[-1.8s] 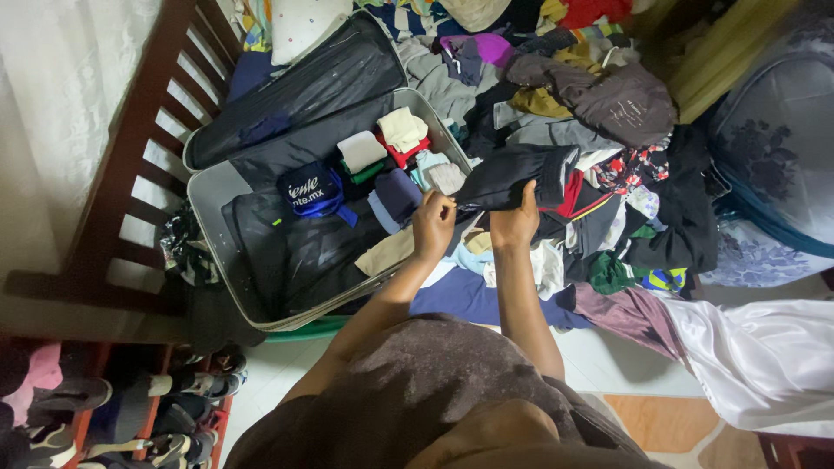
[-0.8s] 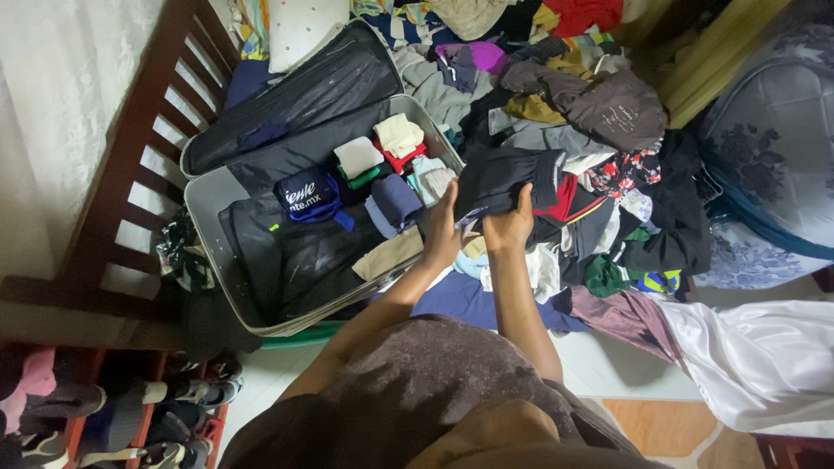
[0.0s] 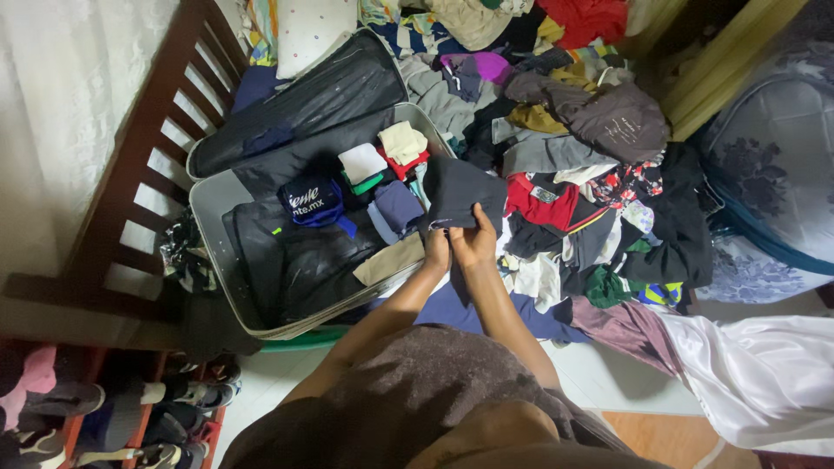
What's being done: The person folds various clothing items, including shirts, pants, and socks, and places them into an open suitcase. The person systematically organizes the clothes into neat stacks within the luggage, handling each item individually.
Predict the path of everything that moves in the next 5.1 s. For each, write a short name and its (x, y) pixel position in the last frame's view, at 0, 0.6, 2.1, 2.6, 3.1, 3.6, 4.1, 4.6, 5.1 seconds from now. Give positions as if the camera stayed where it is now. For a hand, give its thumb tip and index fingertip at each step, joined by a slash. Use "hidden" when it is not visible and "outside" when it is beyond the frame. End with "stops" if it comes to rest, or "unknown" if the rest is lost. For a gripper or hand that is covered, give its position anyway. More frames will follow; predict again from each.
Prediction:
black pants: (464, 193) (470, 199) (480, 193) (445, 193) (427, 199) (427, 201) (442, 205) (443, 212) (451, 213)
left hand: (443, 217)/(451, 204) (497, 255)/(490, 202) (436, 199)/(428, 194) (396, 197)/(428, 179) (399, 189)/(426, 170) (406, 185)/(424, 162) (419, 195)/(452, 185) (501, 226)/(488, 190) (495, 231)/(484, 197)
right hand: (480, 207)/(471, 199) (511, 202)/(494, 191) (532, 214)/(515, 196) (481, 216)/(473, 209) (439, 235)/(445, 223) (462, 218)/(485, 182) (448, 201)/(458, 180) (497, 221)/(485, 189) (495, 225)/(480, 202)

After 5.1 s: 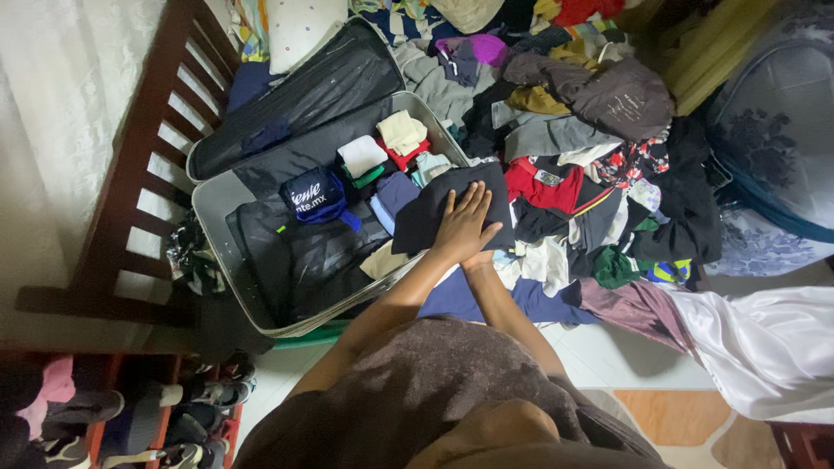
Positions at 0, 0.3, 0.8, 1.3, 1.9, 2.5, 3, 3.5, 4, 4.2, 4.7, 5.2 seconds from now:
black pants: (452, 208) (464, 206) (480, 203) (471, 204) (466, 208) (482, 228) (472, 230) (419, 217) (347, 211) (357, 220) (390, 239) (399, 236)
left hand: (498, 225)/(485, 191) (488, 222)/(477, 191) (470, 207)/(439, 182) (447, 206)/(458, 203) (428, 200)/(454, 199) (455, 213)/(472, 215) (466, 242)/(472, 232) (409, 226)/(416, 221) (344, 212)/(350, 208) (355, 221)/(354, 219) (385, 233)/(379, 225) (393, 225)/(387, 215)
right hand: (498, 218)/(482, 195) (503, 216)/(487, 194) (505, 211)/(489, 192) (496, 208)/(474, 191) (497, 205)/(495, 195) (504, 218)/(502, 217) (493, 219)/(492, 219) (439, 215)/(446, 208) (385, 279)/(394, 269) (386, 302)/(390, 295) (418, 296)/(415, 289) (428, 291)/(423, 291)

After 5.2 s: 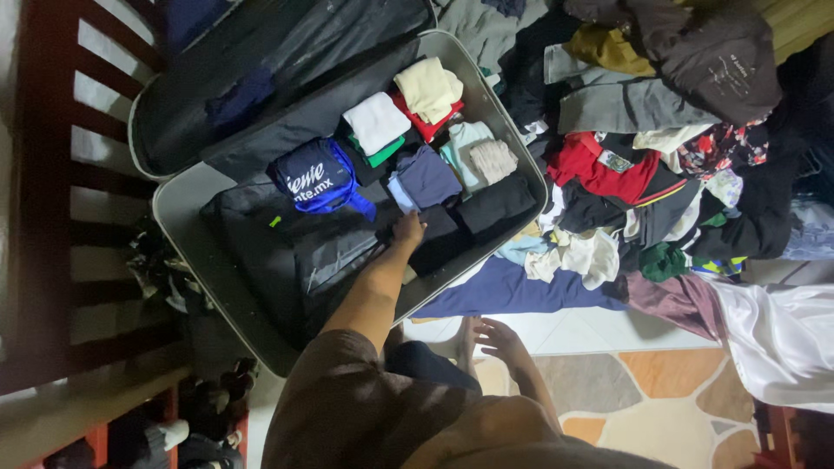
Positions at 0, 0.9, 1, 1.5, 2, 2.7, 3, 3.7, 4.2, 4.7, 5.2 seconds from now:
grey jeans: (615, 107) (615, 107) (615, 107) (615, 107) (615, 107) (615, 107) (615, 107) (646, 113) (744, 120) (760, 145) (635, 171)
left hand: (430, 221)/(418, 205) (428, 255)/(427, 235) (421, 259)/(422, 250) (461, 271)/(464, 270) (568, 270)/(559, 276) (570, 263)/(566, 266) (561, 256)/(556, 262) (580, 205)/(582, 208) (592, 205)/(594, 205) (650, 169)/(637, 156) (643, 159)/(635, 163)
right hand: (493, 325)/(481, 317) (477, 325)/(466, 310) (475, 319)/(465, 304) (509, 313)/(493, 291) (647, 257)/(633, 241) (736, 136)/(734, 129) (718, 114)/(707, 105) (738, 105)/(737, 119) outside outside (662, 276)/(653, 257)

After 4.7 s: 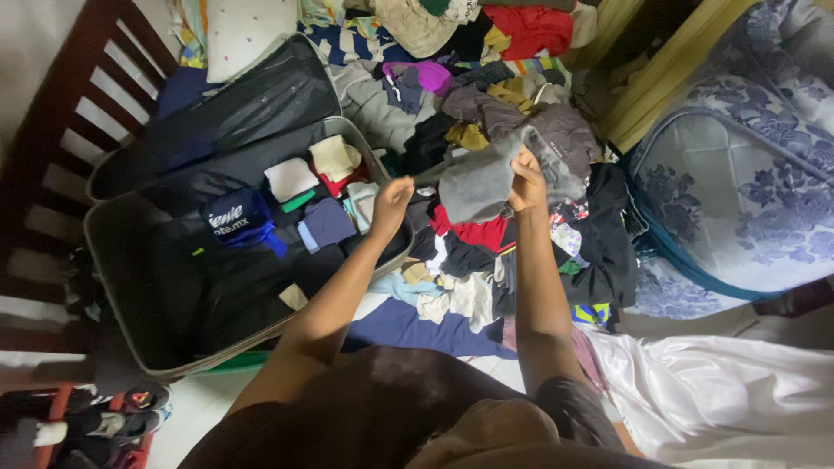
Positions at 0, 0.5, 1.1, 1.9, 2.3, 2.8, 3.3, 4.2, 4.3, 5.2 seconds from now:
grey jeans: (498, 177) (414, 192) (349, 214) (349, 215) (361, 200) (361, 205) (364, 209) (372, 214) (379, 207) (371, 211)
left hand: (412, 188)/(413, 182) (363, 169)/(381, 178) (306, 216)/(317, 192) (265, 202)/(275, 198) (291, 203)/(298, 204) (316, 225)/(327, 223) (336, 249)/(337, 220) (345, 248)/(304, 198) (353, 261)/(311, 210) (324, 256)/(305, 229)
right hand: (515, 164)/(509, 143) (377, 244)/(362, 228) (410, 216)/(425, 191) (373, 208)/(378, 199) (374, 204)/(380, 196) (354, 218)/(354, 211) (362, 221)/(360, 209) (376, 226)/(371, 216) (383, 223)/(375, 211) (356, 233)/(348, 218)

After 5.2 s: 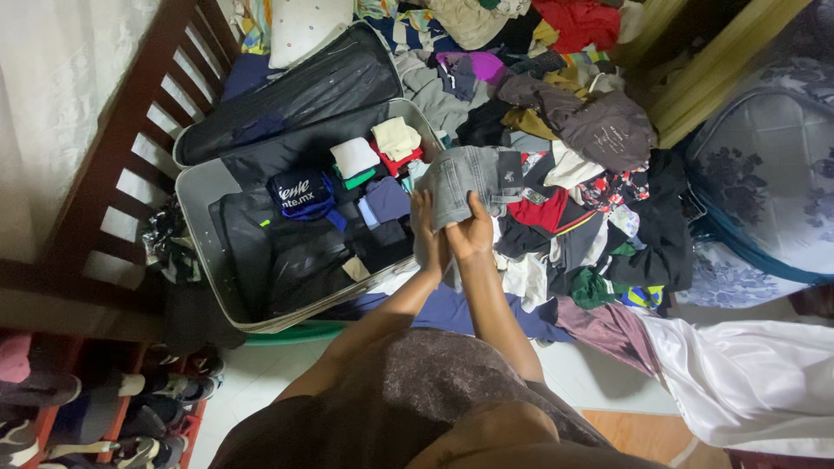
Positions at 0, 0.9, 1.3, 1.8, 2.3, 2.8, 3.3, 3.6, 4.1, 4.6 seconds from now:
grey jeans: (467, 185) (458, 196) (472, 188) (473, 184) (477, 189) (487, 185) (480, 186) (468, 181) (449, 176) (437, 176)
left hand: (442, 214)/(425, 190) (449, 211)/(449, 187) (469, 207)/(459, 167) (473, 206)/(464, 159) (471, 235)/(467, 175) (477, 226)/(449, 174) (473, 221)/(436, 182) (454, 219)/(440, 190) (424, 201)/(424, 196) (430, 207)/(434, 198)
right hand: (474, 193)/(462, 181) (471, 196)/(484, 170) (495, 200)/(473, 189) (459, 212)/(477, 178) (511, 196)/(493, 174) (516, 197)/(506, 184) (514, 198)/(494, 187) (498, 196)/(478, 186) (501, 184)/(472, 179) (467, 196)/(466, 182)

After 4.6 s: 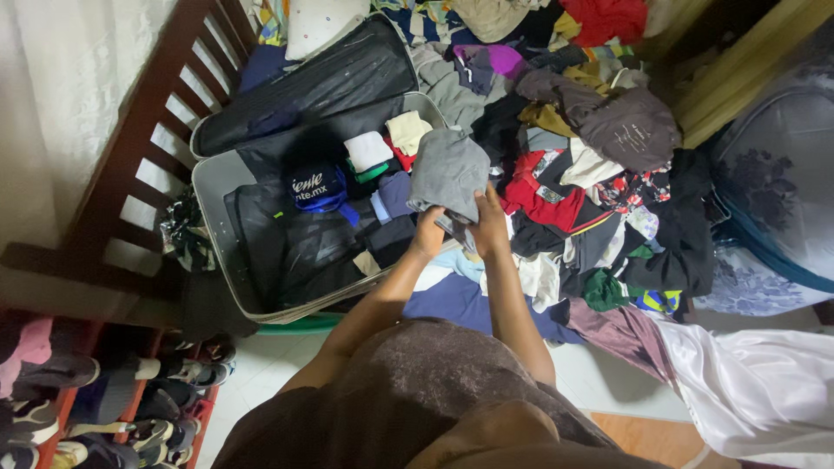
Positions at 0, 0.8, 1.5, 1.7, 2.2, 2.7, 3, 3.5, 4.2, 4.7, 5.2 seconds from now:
grey jeans: (448, 175) (471, 172) (482, 184) (477, 186) (451, 187) (420, 187) (410, 180) (390, 200) (396, 223) (389, 214) (386, 215)
left hand: (440, 206)/(444, 196) (474, 205)/(447, 165) (484, 208)/(454, 175) (466, 197)/(428, 183) (430, 192)/(435, 188) (403, 196)/(408, 194) (396, 181)/(402, 183) (379, 193)/(384, 200) (394, 221)/(387, 229) (401, 228)/(409, 217) (403, 229)/(406, 223)
right hand: (478, 196)/(477, 181) (462, 211)/(492, 173) (499, 206)/(496, 200) (494, 207)/(490, 195) (470, 202)/(461, 208) (435, 210)/(443, 198) (422, 208)/(434, 196) (399, 258)/(394, 255) (427, 292)/(420, 293) (423, 291)/(412, 291) (406, 295)/(400, 294)

